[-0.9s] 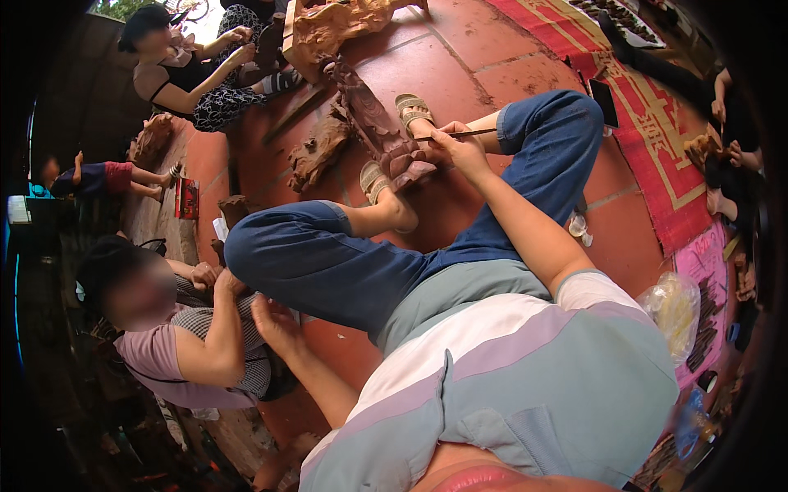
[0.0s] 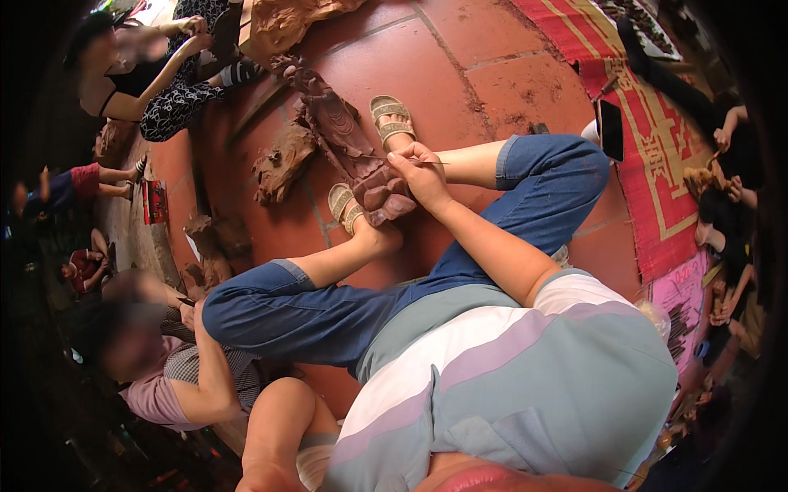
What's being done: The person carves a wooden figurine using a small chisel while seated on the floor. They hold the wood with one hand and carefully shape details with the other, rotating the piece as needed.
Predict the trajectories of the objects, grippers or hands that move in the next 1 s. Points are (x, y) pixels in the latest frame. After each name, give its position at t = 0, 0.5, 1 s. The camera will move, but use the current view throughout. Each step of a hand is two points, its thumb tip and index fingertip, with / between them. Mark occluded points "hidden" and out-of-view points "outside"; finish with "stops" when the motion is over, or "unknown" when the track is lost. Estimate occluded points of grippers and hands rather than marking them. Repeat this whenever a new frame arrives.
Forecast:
small metal chisel: (416, 162) (392, 175) (399, 167)
left hand: (328, 351)/(322, 333) (383, 200)/(398, 196) (374, 193)/(397, 188)
right hand: (394, 154)/(395, 159) (383, 170)/(389, 169) (386, 167)/(390, 165)

